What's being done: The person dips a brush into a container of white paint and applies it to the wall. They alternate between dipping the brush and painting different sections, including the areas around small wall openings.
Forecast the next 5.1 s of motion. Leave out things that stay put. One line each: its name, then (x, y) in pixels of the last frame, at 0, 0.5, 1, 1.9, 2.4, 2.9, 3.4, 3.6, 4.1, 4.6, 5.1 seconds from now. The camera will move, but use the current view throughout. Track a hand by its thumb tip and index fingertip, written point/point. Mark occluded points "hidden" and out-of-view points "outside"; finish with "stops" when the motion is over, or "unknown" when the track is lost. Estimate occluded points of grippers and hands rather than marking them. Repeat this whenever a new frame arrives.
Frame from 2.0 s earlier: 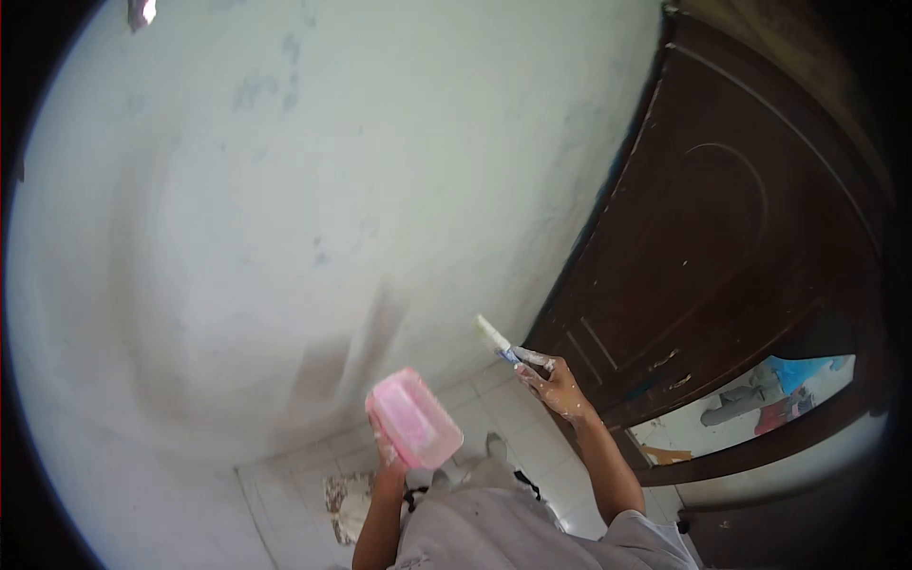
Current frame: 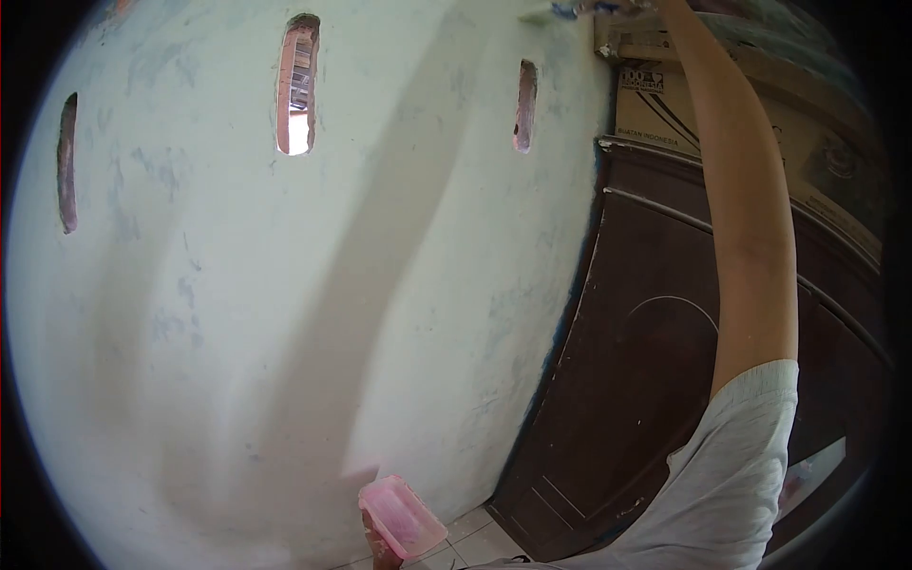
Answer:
blue-handled paintbrush: hidden (564, 76) (564, 78) (564, 81) (553, 76) (541, 70) (555, 108) (566, 28) (583, 108) (575, 47) (571, 70)

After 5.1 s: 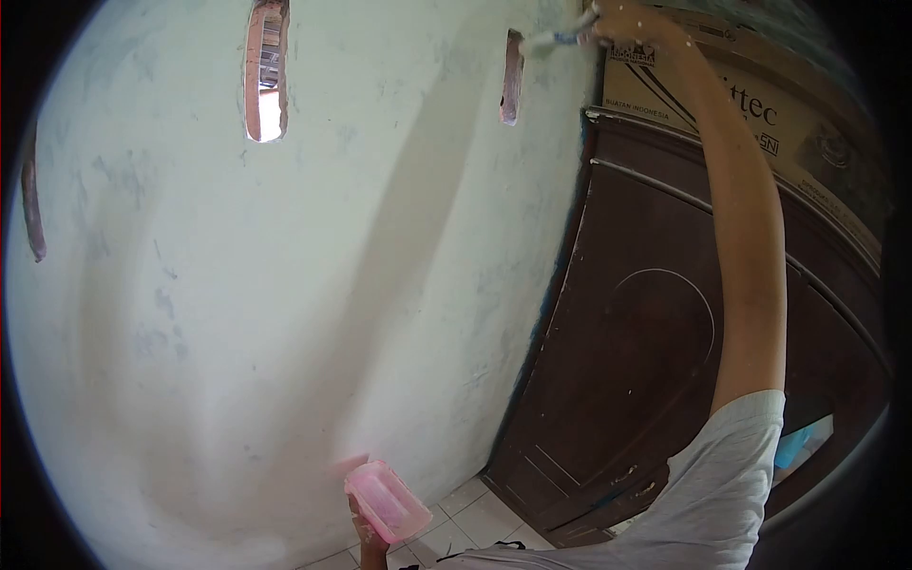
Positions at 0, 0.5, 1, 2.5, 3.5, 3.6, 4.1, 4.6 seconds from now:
pink plastic paint container: (388, 502) (385, 501) (382, 502) (386, 511) (388, 506) (387, 506) (385, 516) (387, 535)
blue-handled paintbrush: (560, 38) (577, 107) (575, 4) hidden (539, 99) (532, 109) (502, 57) (521, 22)
left hand: (352, 504)/(364, 480) (350, 503)/(362, 481) (342, 498)/(357, 478) (353, 513)/(366, 487) (340, 483)/(364, 466) (340, 490)/(364, 472) (343, 503)/(369, 490) (344, 524)/(371, 511)
right hand: (598, 45)/(594, 26) (602, 101)/(593, 92) (588, 13)/outside outside (577, 100)/(574, 85) (571, 105)/(563, 89) (512, 84)/(543, 66) (538, 22)/(558, 13)

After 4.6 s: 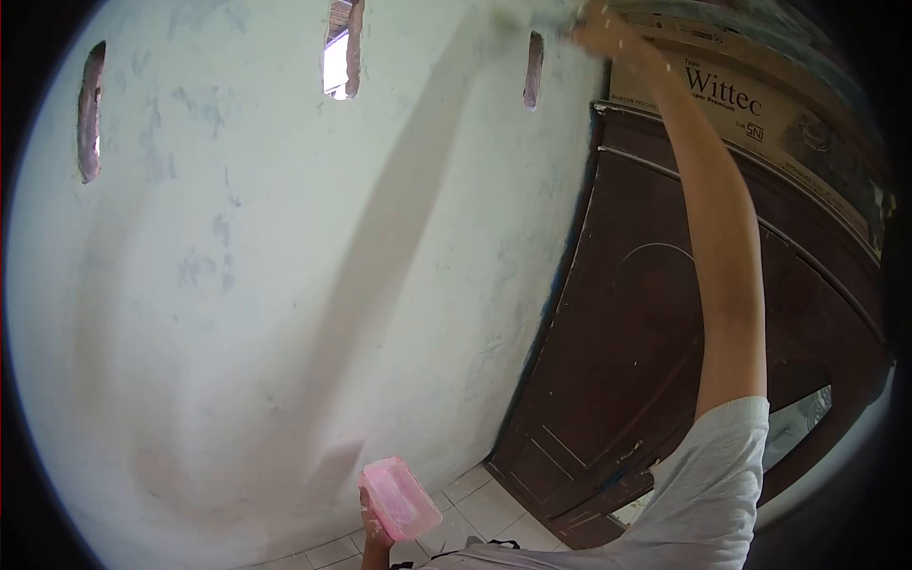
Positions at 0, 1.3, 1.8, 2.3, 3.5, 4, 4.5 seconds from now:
pink plastic paint container: (400, 499) hidden (407, 548) (423, 552) (416, 530) (410, 530) (406, 532)
blue-handled paintbrush: (542, 26) (434, 520) (427, 549) (427, 569) (426, 528) (430, 549) (421, 543)
right hand: (555, 26)/(571, 20) (454, 529)/(449, 524) (451, 551)/(451, 546) (454, 566)/(454, 561) (450, 527)/(450, 523) (453, 548)/(448, 546) (447, 548)/(446, 545)

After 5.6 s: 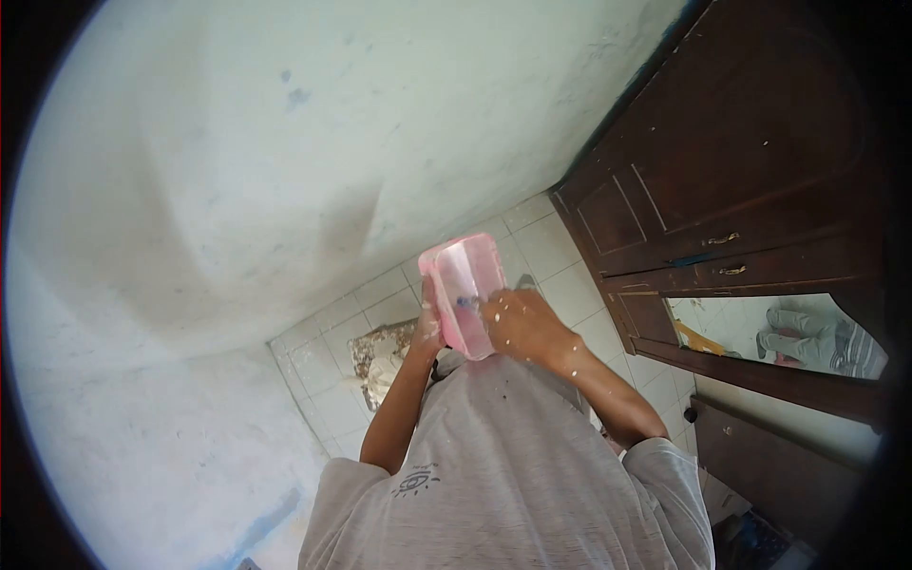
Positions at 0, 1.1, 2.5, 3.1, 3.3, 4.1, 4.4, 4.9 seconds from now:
pink plastic paint container: (465, 292) (507, 237) (494, 184) (512, 193) (520, 192) (519, 195) (520, 189) (528, 187)
left hand: (421, 277)/(457, 263) (471, 160)/(513, 147) (492, 161)/(509, 158) (514, 215)/(515, 219) (531, 221)/(525, 228) (537, 231)/(529, 239) (530, 227)/(524, 233) (534, 223)/(532, 228)

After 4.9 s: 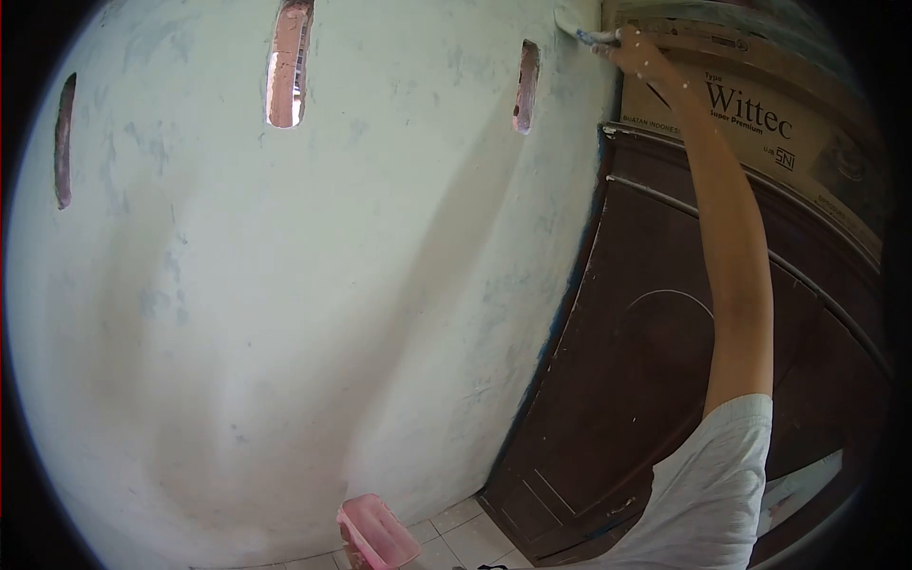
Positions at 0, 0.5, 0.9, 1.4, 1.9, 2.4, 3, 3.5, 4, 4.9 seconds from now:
pink plastic paint container: (379, 532) (394, 527) (398, 529) (397, 528) (378, 543) (367, 546) (389, 540) (395, 532) (379, 538) (363, 551)
blue-handled paintbrush: (586, 36) (580, 28) (592, 33) (577, 18) (503, 163) (610, 71) (576, 133) (550, 136) (516, 140) (487, 329)
left hand: (380, 554)/(384, 555) (398, 556)/(403, 556) (403, 554)/(409, 554) (410, 554)/(415, 553) (364, 565)/(371, 565) outside (373, 554)/(381, 553) (382, 531)/(393, 520) (351, 513)/(367, 495) (327, 536)/(357, 525)
right hand: (603, 48)/(605, 40) (615, 35)/(605, 18) (615, 46)/(632, 32) (604, 44)/(608, 28) (525, 183)/(548, 160) (617, 102)/(619, 85) (595, 142)/(603, 115) outside (537, 160)/(555, 144) (510, 310)/(526, 294)

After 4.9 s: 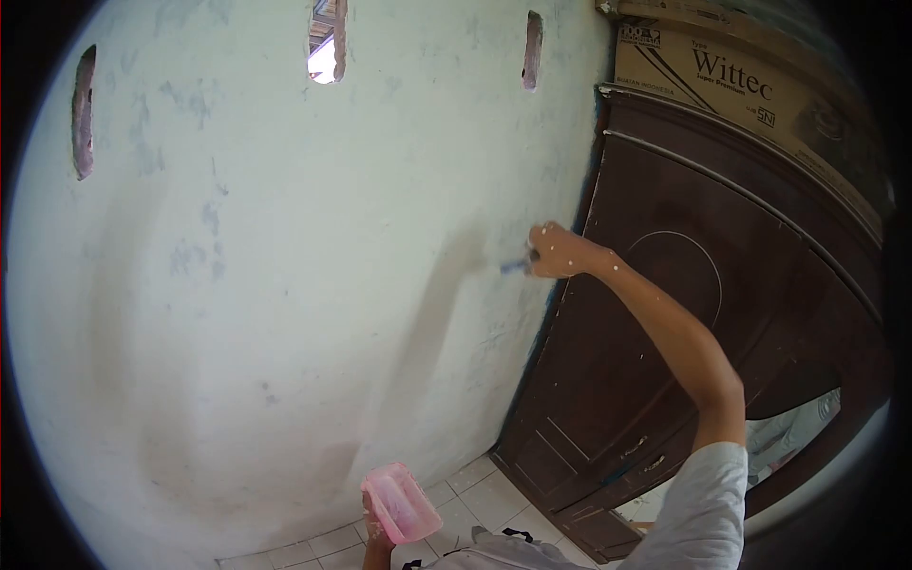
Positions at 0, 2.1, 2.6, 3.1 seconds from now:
pink plastic paint container: (400, 503) hidden hidden (417, 492)
blue-handled paintbrush: (509, 265) (567, 28) (529, 177) hidden
right hand: (529, 246)/(542, 231) (582, 44)/(597, 38) (550, 181)/(556, 165) (558, 2)/outside

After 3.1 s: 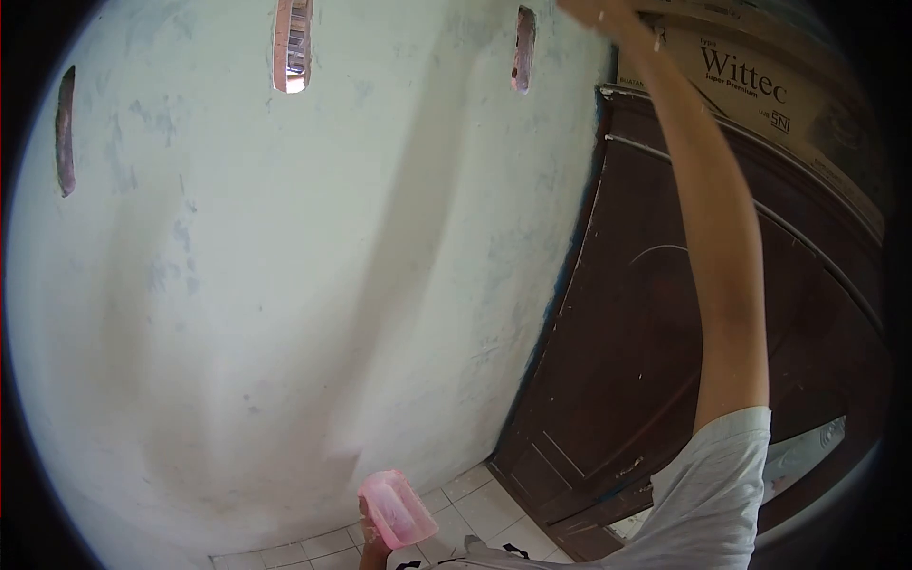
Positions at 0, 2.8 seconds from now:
right hand: outside (485, 333)/(495, 328)

